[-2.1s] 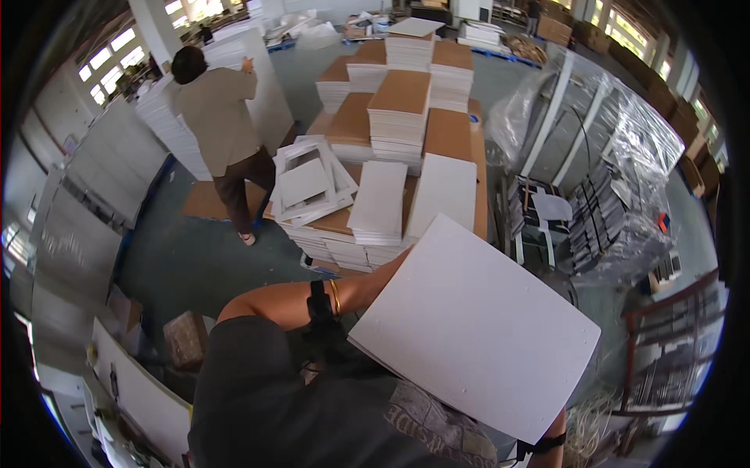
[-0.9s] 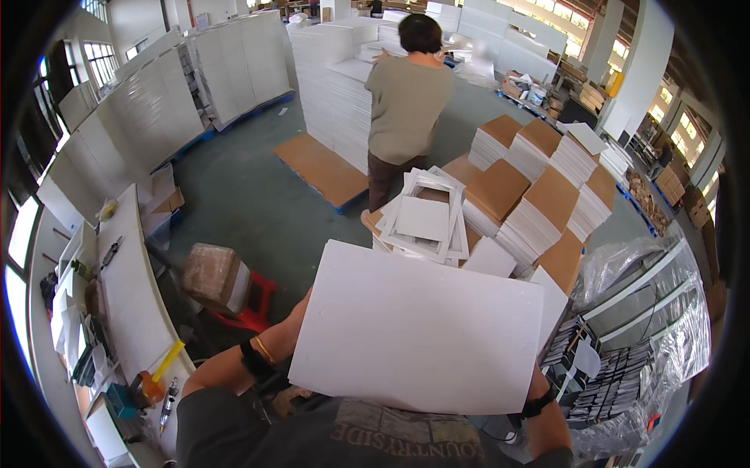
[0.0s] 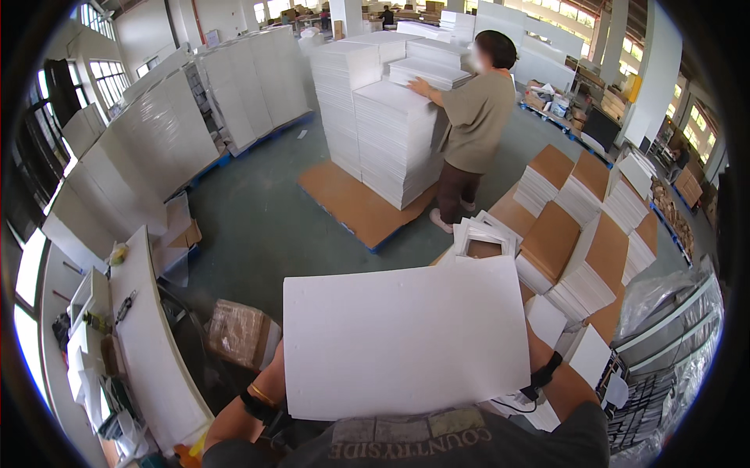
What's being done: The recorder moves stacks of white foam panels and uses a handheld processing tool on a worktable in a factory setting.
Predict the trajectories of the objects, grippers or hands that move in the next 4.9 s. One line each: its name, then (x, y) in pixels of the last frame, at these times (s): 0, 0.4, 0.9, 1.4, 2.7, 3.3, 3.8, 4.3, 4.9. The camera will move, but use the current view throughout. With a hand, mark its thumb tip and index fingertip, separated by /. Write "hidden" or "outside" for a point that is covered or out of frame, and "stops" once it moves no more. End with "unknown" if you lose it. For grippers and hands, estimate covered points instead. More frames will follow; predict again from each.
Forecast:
stack of white foam panels: (405, 339) (321, 281) (309, 208) (327, 146) (374, 79) (386, 64) (391, 73) (395, 73) (416, 67)
left hand: (319, 332)/(336, 318) (250, 250)/(268, 248) (245, 202)/(260, 203) (281, 134)/(291, 137) (352, 67)/(361, 74) (364, 53)/(371, 62) (362, 62)/(369, 69) (369, 61)/(375, 68) (388, 54)/(393, 62)
right hand: (495, 285)/(474, 287) (417, 257)/(404, 262) (384, 191)/(374, 200) unknown

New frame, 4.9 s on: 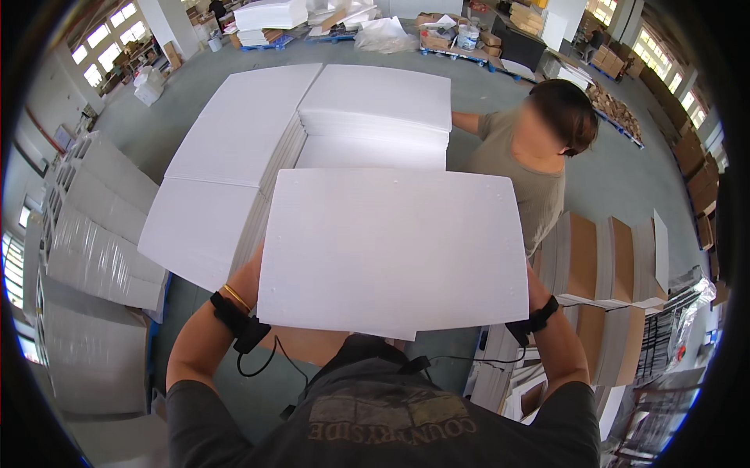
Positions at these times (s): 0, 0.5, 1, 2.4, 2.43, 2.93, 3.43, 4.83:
stack of white foam panels: (394, 248) (391, 195) (391, 181) (392, 181) (392, 181) (379, 170) (374, 171) (369, 170)
left hand: (310, 233)/(326, 238) (303, 191)/(316, 198) (319, 157)/(326, 167) (341, 237)/(339, 226) (340, 237)/(338, 225) (328, 225)/(326, 223) (320, 221)/(323, 229) (321, 225)/(327, 231)

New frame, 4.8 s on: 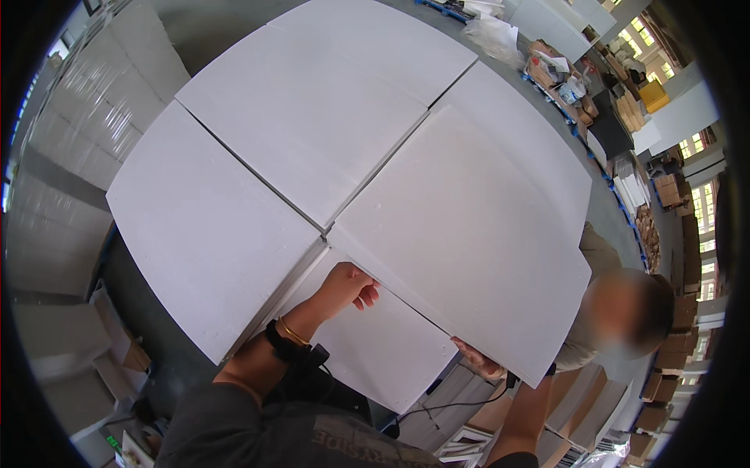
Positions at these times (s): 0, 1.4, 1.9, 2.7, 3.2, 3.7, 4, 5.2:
stack of white foam panels: (463, 240) (470, 260) (462, 270) (460, 274) (456, 267) stops
left hand: (371, 279)/(375, 290) (370, 188)/(348, 163) (380, 194)/(356, 192) (389, 199)/(355, 197) (394, 213)/(358, 205) (381, 201)/(350, 189) (386, 202)/(354, 195) (380, 194)/(353, 191)

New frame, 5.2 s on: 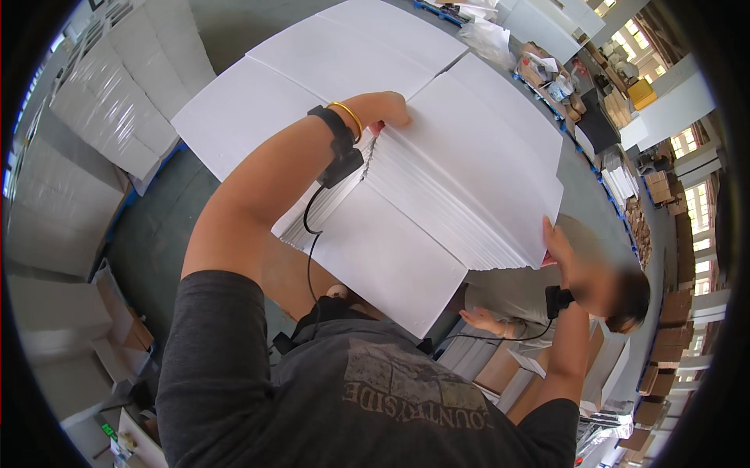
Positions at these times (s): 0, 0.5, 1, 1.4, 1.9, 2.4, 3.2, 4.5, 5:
white foam panel: (480, 164) (477, 163) (479, 163) (481, 161) (483, 162) (499, 164) (422, 302) (389, 265) (389, 262)
left hand: (408, 120)/(386, 122) (406, 116)/(390, 122) (408, 120)/(392, 125) (413, 114)/(401, 121) (416, 114)/(404, 119) (428, 110)/(419, 114) (329, 284)/(333, 276) (333, 267)/(332, 280) (339, 263)/(347, 271)
right hand: (545, 217)/(544, 231) (543, 215)/(538, 233) (543, 215)/(541, 233) (542, 217)/(542, 234) (546, 219)/(538, 240) (568, 230)/(555, 236) (467, 369)/(473, 362) (428, 310)/(434, 315) (459, 295)/(465, 303)

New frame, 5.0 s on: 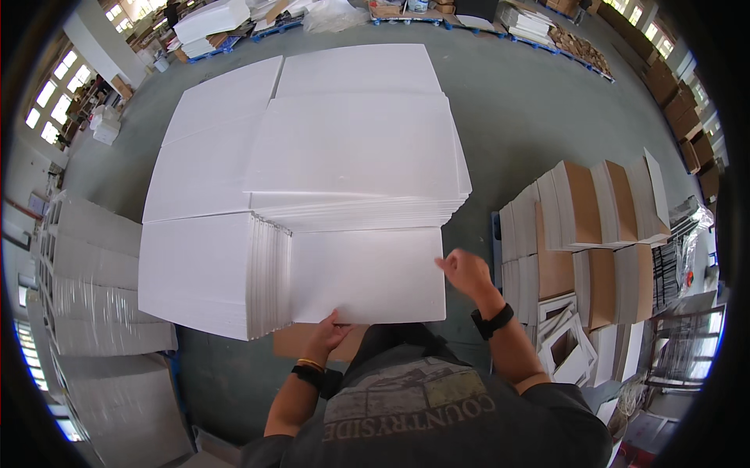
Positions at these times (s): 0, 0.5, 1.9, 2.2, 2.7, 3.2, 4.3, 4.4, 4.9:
white foam panel: (355, 145) (361, 150) (358, 140) (359, 133) (374, 201) (386, 296) (369, 277) stops
left hand: (333, 306)/(346, 306) (330, 271)/(335, 265) (310, 185)/(321, 188) (304, 179)/(312, 175) (346, 291)/(346, 277) (356, 361)/(357, 347) (338, 308)/(353, 307) (338, 308)/(353, 307) (344, 311)/(359, 314)
right hand: (438, 262)/(454, 261) (446, 179)/(476, 164) (461, 131)/(461, 144) (466, 133)/(464, 133) (518, 244)/(514, 229) (484, 325)/(484, 317) (430, 280)/(433, 279) (430, 280)/(433, 279) (436, 272)/(438, 266)

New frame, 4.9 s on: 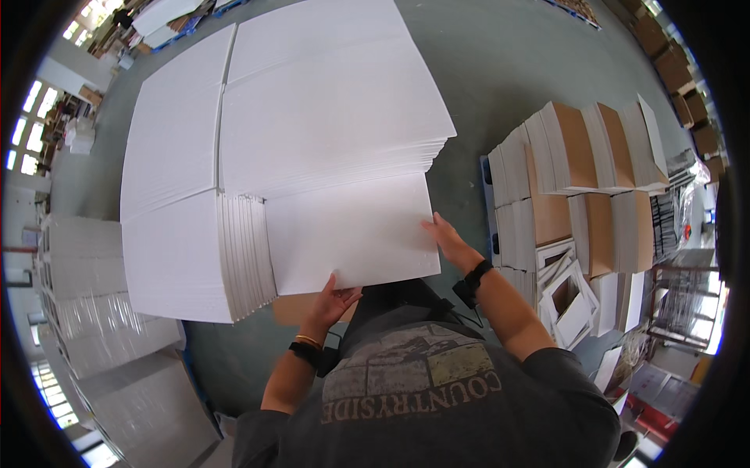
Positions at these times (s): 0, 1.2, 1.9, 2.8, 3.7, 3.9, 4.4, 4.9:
stack of white foam panels: (330, 129) (307, 119) (314, 112) (338, 112) (382, 115) stops
left hand: (331, 275)/(347, 276) (261, 163)/(282, 186) (252, 154)/(273, 186) (249, 149)/(272, 155) (319, 278)/(342, 294) (325, 287)/(348, 304) (336, 272)/(351, 270) (328, 276)/(341, 273)
right hand: (421, 223)/(423, 216) (415, 121)/(427, 110) (410, 117)/(414, 113) (416, 152)/(422, 143) (439, 157)/(428, 166) (428, 151)/(417, 158) (429, 136)/(419, 144) (439, 139)/(424, 145)

